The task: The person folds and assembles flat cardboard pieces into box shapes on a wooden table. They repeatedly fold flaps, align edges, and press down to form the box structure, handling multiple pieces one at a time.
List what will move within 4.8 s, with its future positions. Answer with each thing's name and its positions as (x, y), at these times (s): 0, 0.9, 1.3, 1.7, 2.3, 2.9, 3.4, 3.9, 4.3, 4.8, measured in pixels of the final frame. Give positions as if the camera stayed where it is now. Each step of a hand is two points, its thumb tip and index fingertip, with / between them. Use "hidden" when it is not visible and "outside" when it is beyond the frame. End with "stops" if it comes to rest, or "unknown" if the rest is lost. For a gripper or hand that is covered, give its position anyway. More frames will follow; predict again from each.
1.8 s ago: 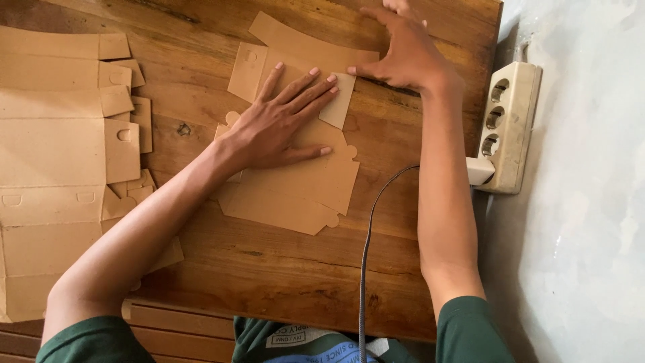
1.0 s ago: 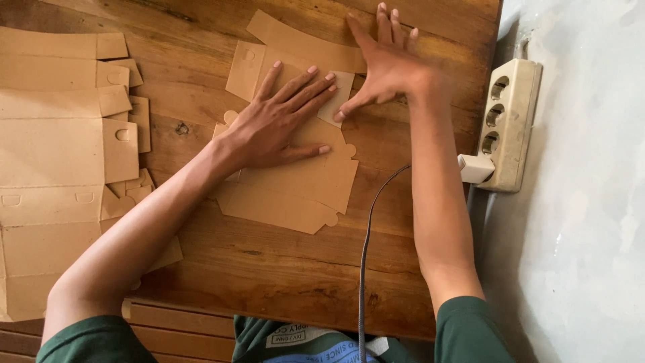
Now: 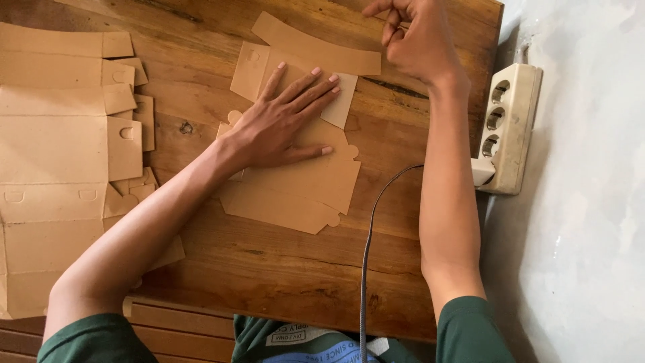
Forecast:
brown die-cut cardboard box blank: (296, 128) (295, 128) (296, 128) (296, 128) (293, 130) (318, 126) stops
left hand: (331, 151)/(340, 87) (331, 152)/(339, 88) (331, 151)/(338, 87) (331, 151)/(337, 87) (265, 59)/(243, 47) (272, 66)/(274, 41) (277, 93)/(275, 43) (281, 91)/(261, 16) (279, 68)/(248, 4) (279, 64)/(247, 4)
right hand: (396, 41)/(365, 20) (350, 81)/(353, 20) (347, 108)/(352, 21) (337, 129)/(334, 27) (342, 125)/(312, 47) (372, 104)/(326, 33) (310, 108)/(292, 70) (308, 108)/(296, 72) (307, 103)/(296, 75) (307, 102)/(292, 77)

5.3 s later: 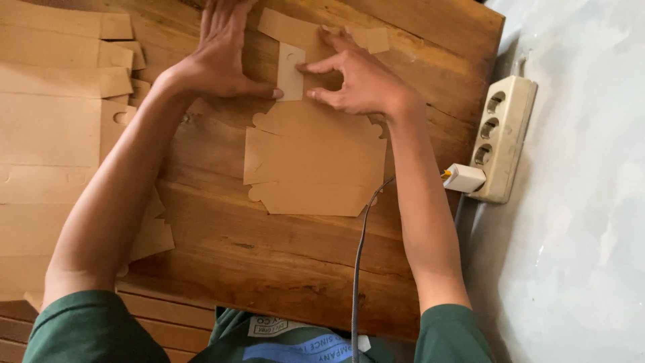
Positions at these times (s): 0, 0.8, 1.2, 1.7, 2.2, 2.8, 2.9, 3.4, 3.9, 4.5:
left hand: (280, 96)/outside (285, 42)/outside (287, 79)/outside (290, 74)/outside (286, 46)/outside (285, 104)/outside (285, 103)/outside (287, 63)/outside (288, 41)/outside (284, 59)/outside
right hand: (309, 95)/(296, 67) (312, 91)/(294, 67) (313, 90)/(297, 64) (313, 89)/(297, 65) (320, 100)/(297, 65) (320, 107)/(299, 55) (321, 107)/(300, 55) (322, 107)/(301, 53) (307, 108)/(303, 43) (298, 95)/(301, 57)

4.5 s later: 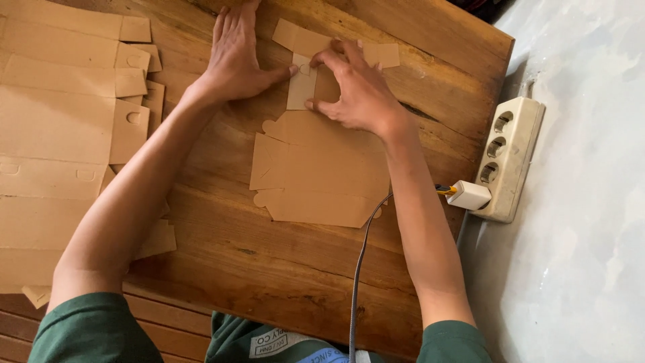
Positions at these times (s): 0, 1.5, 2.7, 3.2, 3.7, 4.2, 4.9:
left hand: (296, 70)/outside (300, 71)/outside (299, 106)/outside (301, 91)/(273, 3) (298, 58)/(267, 2) (296, 105)/(269, 3) (304, 78)/(268, 2)

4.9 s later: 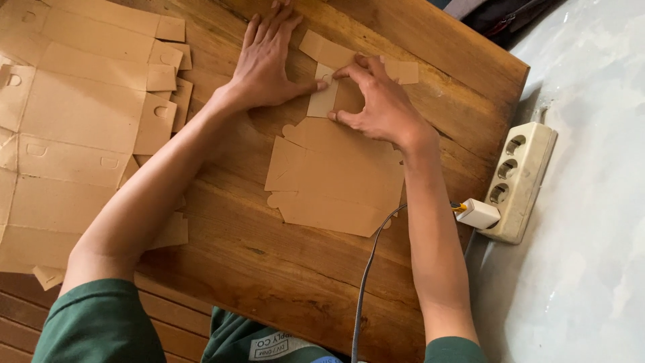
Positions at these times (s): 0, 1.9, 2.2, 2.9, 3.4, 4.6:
brown die-cut cardboard box blank: (342, 137) (367, 71) (410, 86) (288, 123) (308, 123) (349, 95)
right hand: (331, 117)/(335, 79) (466, 72)/(488, 61) (512, 105)/(492, 78) (342, 163)/(315, 177) (398, 119)/(394, 108) (415, 112)/(413, 102)

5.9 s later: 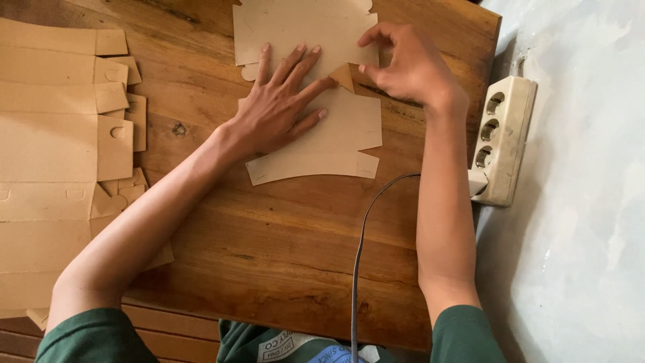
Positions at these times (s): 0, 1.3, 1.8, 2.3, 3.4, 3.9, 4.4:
right hand: (360, 70)/(362, 48) (346, 69)/(358, 31) (352, 93)/(359, 33) (347, 71)/(367, 23) (349, 85)/(368, 21) (345, 64)/(365, 20) (355, 93)/(366, 25)

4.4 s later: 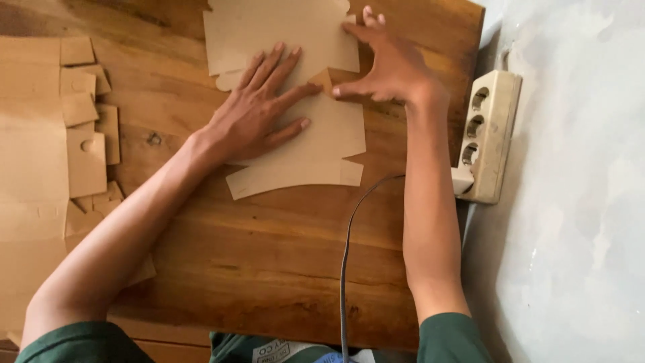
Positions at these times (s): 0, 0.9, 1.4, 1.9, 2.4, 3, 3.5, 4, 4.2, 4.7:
right hand: (334, 94)/(342, 22) (322, 66)/(343, 14) (330, 94)/(339, 22) (333, 96)/(343, 18) (319, 68)/(348, 12) (324, 87)/(351, 13) (328, 92)/(349, 14) (317, 64)/(351, 3) (317, 68)/(348, 3) (331, 94)/(342, 18)

